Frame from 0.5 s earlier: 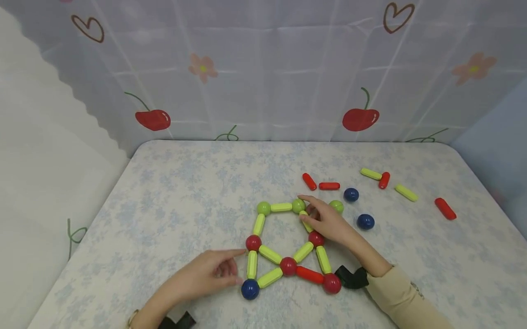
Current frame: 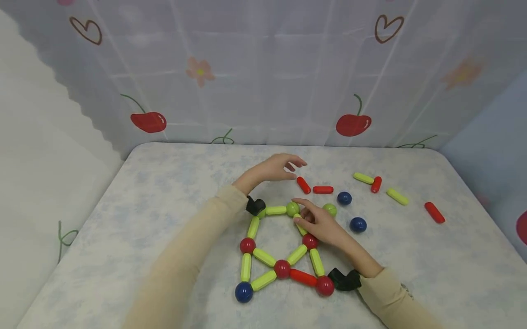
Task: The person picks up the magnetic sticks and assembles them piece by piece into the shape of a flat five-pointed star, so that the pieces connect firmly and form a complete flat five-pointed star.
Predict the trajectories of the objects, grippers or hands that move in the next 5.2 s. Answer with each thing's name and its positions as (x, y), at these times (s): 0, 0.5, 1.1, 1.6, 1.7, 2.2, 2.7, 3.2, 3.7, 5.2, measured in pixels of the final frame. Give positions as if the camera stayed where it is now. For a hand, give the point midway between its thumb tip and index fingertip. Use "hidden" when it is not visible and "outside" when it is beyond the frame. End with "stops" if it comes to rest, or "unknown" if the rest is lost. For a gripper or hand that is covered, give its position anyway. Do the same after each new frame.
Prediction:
red magnetic stick: (303, 185) (301, 188) (260, 187) (233, 228) (234, 232) stops
red magnetic stick: (323, 189) (323, 189) (323, 189) (323, 189) (323, 189) (323, 189) (323, 189) (323, 189) (323, 189) (250, 185)
left hand: (302, 172) (299, 187) (259, 188) (232, 228) (233, 230) (232, 231) (236, 230) (234, 218) (305, 172) (249, 186)

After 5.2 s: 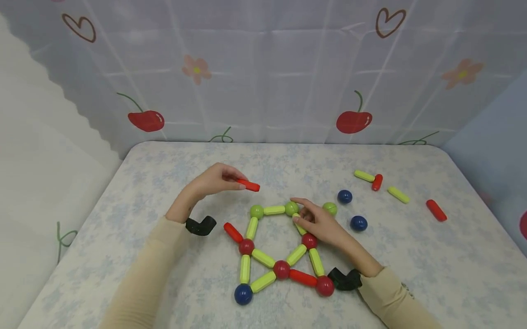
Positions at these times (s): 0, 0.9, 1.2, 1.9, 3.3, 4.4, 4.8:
red magnetic stick: (249, 185) (240, 209) (239, 213) stops
blue magnetic ball: (358, 223) (358, 223) (358, 223) (358, 223) (356, 222) (222, 215) (222, 217)
left hand: (248, 186) (238, 211) (238, 214) (237, 215) (240, 236) stops
right hand: (294, 210) (294, 210) (294, 210) (294, 209) (351, 224) (220, 216) (220, 218)

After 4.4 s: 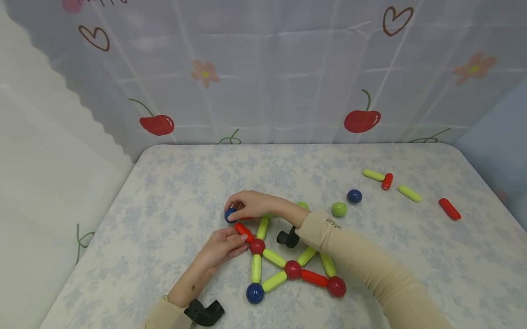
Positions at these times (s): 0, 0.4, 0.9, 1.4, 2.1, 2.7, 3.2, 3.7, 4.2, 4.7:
red magnetic stick: (244, 231) (245, 232) (245, 232) (244, 232) (243, 256) (260, 279) (260, 283) stops
red magnetic stick: (250, 215) (250, 215) (250, 215) (250, 215) (241, 236) (247, 262) stops
blue magnetic ball: (231, 215) (232, 217) (233, 219) (233, 219) (225, 250) (238, 283) (239, 288) stops
red magnetic stick: (450, 209) (450, 209) (450, 209) (450, 209) (450, 209) (450, 209) (450, 209) (450, 209) (446, 199) (346, 193)
left hand: (249, 236) (249, 235) (248, 234) (233, 211) (244, 238) (254, 247) (253, 257) stops
right hand: (230, 217) (230, 219) (249, 204) (333, 246) (334, 249) (341, 230) (341, 231) unknown

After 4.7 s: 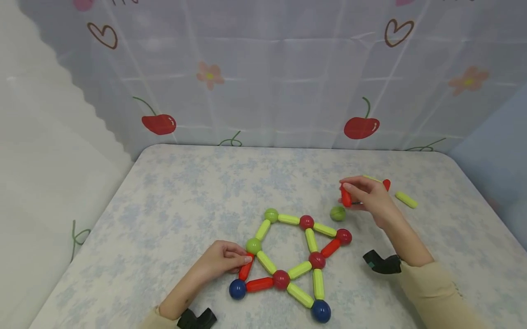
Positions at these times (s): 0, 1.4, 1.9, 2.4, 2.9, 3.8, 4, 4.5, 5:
red magnetic stick: (346, 196) (246, 228) stops
red magnetic stick: (386, 186) (386, 186) (386, 186) (386, 186) (386, 186) (386, 183) (387, 180) (354, 170) (277, 186)
left hand: (252, 258) (253, 258) (251, 251) stops
right hand: (346, 183) (243, 224) (243, 224) (283, 197) (387, 170) (388, 183) (387, 177) (354, 163) (277, 183)

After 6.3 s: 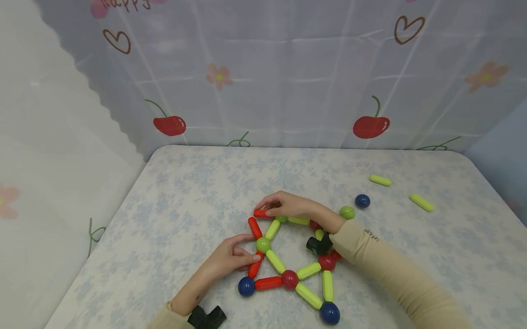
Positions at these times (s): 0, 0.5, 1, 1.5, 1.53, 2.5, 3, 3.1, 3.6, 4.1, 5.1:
blue magnetic ball: (362, 201) (362, 201) (362, 200) (362, 199) (361, 199) (260, 193) (246, 208) (246, 209) (246, 211) stops
left hand: (261, 247) (259, 242) (259, 244) (259, 242) (259, 242) (259, 242) (259, 243) (259, 243) (259, 243) (257, 240) (244, 208)
right hand: (263, 212) (264, 210) (298, 187) (357, 198) (357, 199) (261, 192) (246, 207) (246, 208) (246, 210) (246, 212) (349, 226)

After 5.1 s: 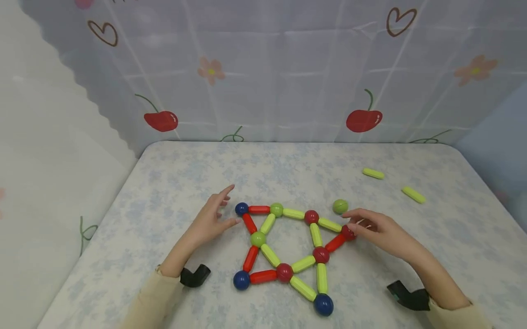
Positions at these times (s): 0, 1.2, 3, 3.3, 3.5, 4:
magnetic stick-and-ball star assembly: (290, 239) (261, 234) (282, 240) stops
red magnetic stick: (263, 276) (257, 281) (308, 284) stops
red magnetic stick: (250, 259) (237, 274) (288, 291) stops
blue magnetic ball: (241, 281) (240, 300) (306, 311) stops
red magnetic stick: (249, 223) (218, 243) (251, 275) stops
red magnetic stick: (259, 210) (220, 225) (240, 256) stops
blue magnetic ball: (242, 209) (203, 233) (229, 277) stops
lime green magnetic stick: (413, 195) (413, 195) (412, 188) (406, 190) (383, 179) (268, 189)
left hand: (239, 205) (217, 232) (243, 255) stops
right hand: (343, 221) (307, 212) (409, 186) (403, 184) (379, 170) (268, 183)

